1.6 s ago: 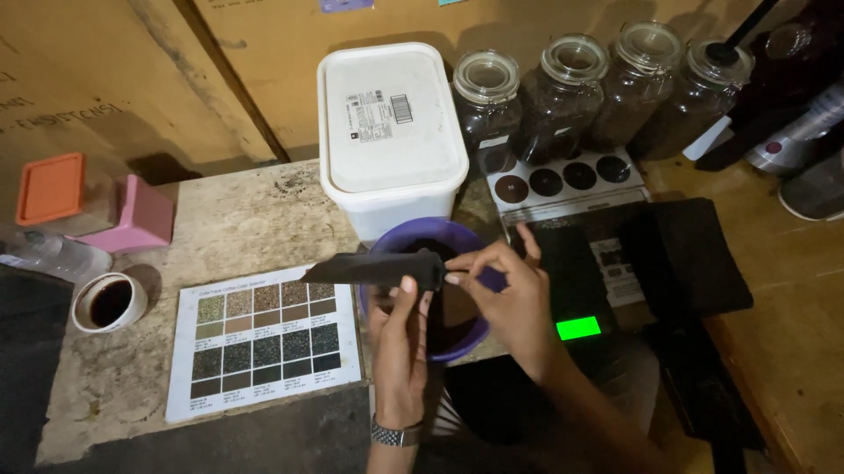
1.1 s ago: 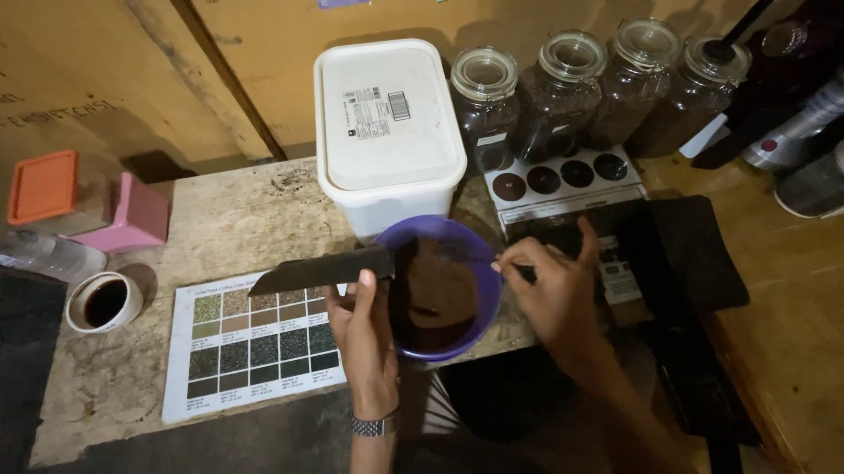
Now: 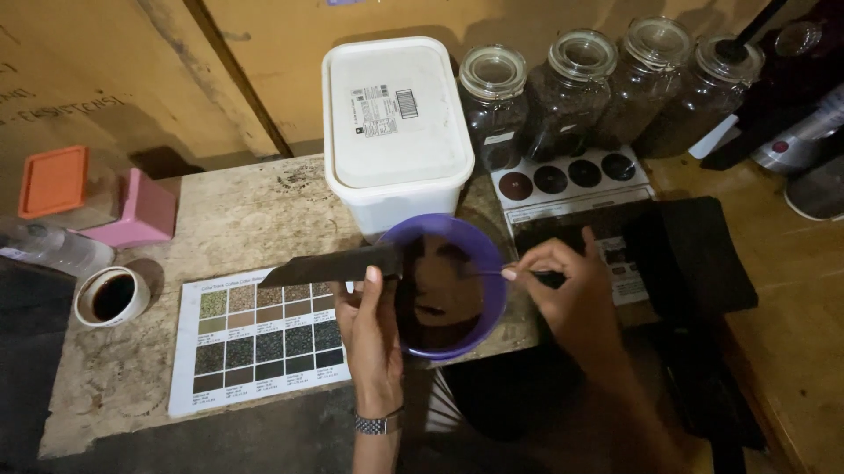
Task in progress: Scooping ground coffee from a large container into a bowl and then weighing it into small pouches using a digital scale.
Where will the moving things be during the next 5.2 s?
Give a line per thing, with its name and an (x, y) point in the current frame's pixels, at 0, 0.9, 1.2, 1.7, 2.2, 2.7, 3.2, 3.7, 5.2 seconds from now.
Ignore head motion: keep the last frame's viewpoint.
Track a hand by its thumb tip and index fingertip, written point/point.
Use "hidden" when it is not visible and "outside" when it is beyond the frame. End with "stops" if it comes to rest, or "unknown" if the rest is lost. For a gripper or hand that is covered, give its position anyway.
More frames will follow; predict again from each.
small black pouch: (335, 267) (366, 270) (319, 273) (323, 270) (323, 271) (335, 269) (380, 272) (358, 277) (447, 248)
metal spoon: (485, 273) (456, 268) (478, 276) (460, 283) (447, 284) (487, 277) (477, 272) (476, 263) (490, 281)
left hand: (373, 271)/(351, 249) (407, 278)/(381, 255) (363, 272)/(336, 256) (362, 270)/(347, 256) (361, 274)/(338, 254) (378, 275)/(358, 259) (421, 282)/(401, 256) (398, 285)/(381, 258) (451, 288)/(421, 272)
right hand: (505, 274)/(521, 277) (475, 274)/(501, 277) (500, 276)/(509, 276) (469, 281)/(478, 280) (458, 281)/(461, 282) (511, 278)/(524, 280) (502, 275)/(516, 275) (508, 271)/(533, 266) (507, 226)/(511, 222)

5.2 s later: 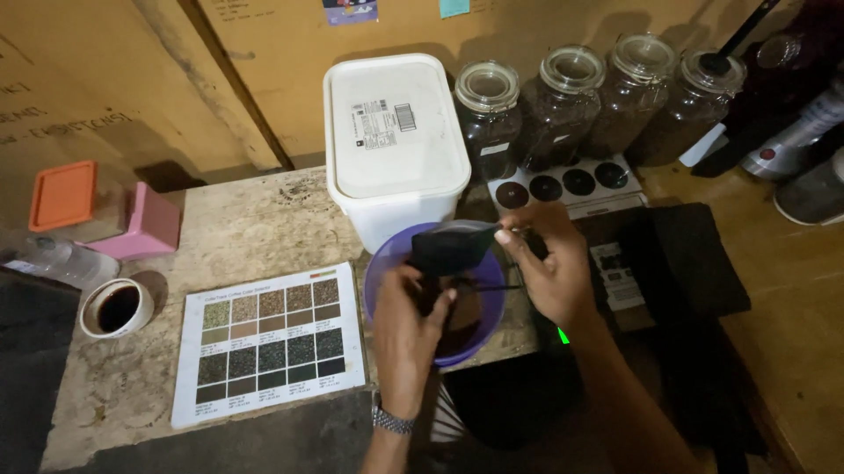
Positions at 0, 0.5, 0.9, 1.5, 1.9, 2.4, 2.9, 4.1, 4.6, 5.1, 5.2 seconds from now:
small black pouch: (446, 254) (439, 274) (440, 274) (475, 252) (580, 239) (579, 254) stops
left hand: (450, 292)/(420, 277) (454, 298)/(390, 247) (453, 297)/(392, 248) (453, 292)/(373, 249) (462, 290)/(393, 246) (465, 289)/(396, 245) (463, 291)/(398, 250) (463, 294)/(415, 257) (463, 294)/(422, 258) (467, 290)/(428, 251) (467, 288)/(426, 252)
right hand: (502, 232)/(506, 227) (485, 246)/(486, 244) (484, 247)/(482, 246) (541, 232)/(540, 221) (654, 213)/(657, 208) (628, 237)/(634, 229) (639, 244)/(638, 225) (641, 295)/(644, 278) (655, 300)/(649, 285) (646, 262)/(654, 246) (647, 255)/(654, 234)

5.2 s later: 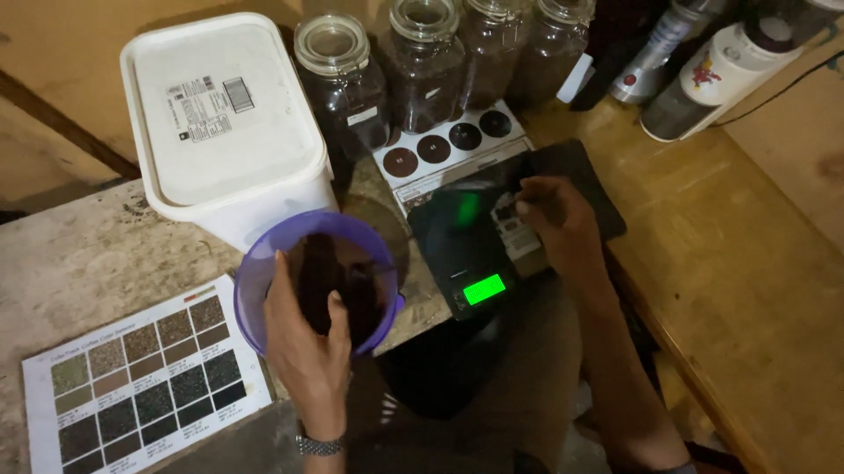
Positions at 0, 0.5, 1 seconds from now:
left hand: (330, 290)/(278, 258) (330, 285)/(291, 249) (336, 282)/(295, 249)

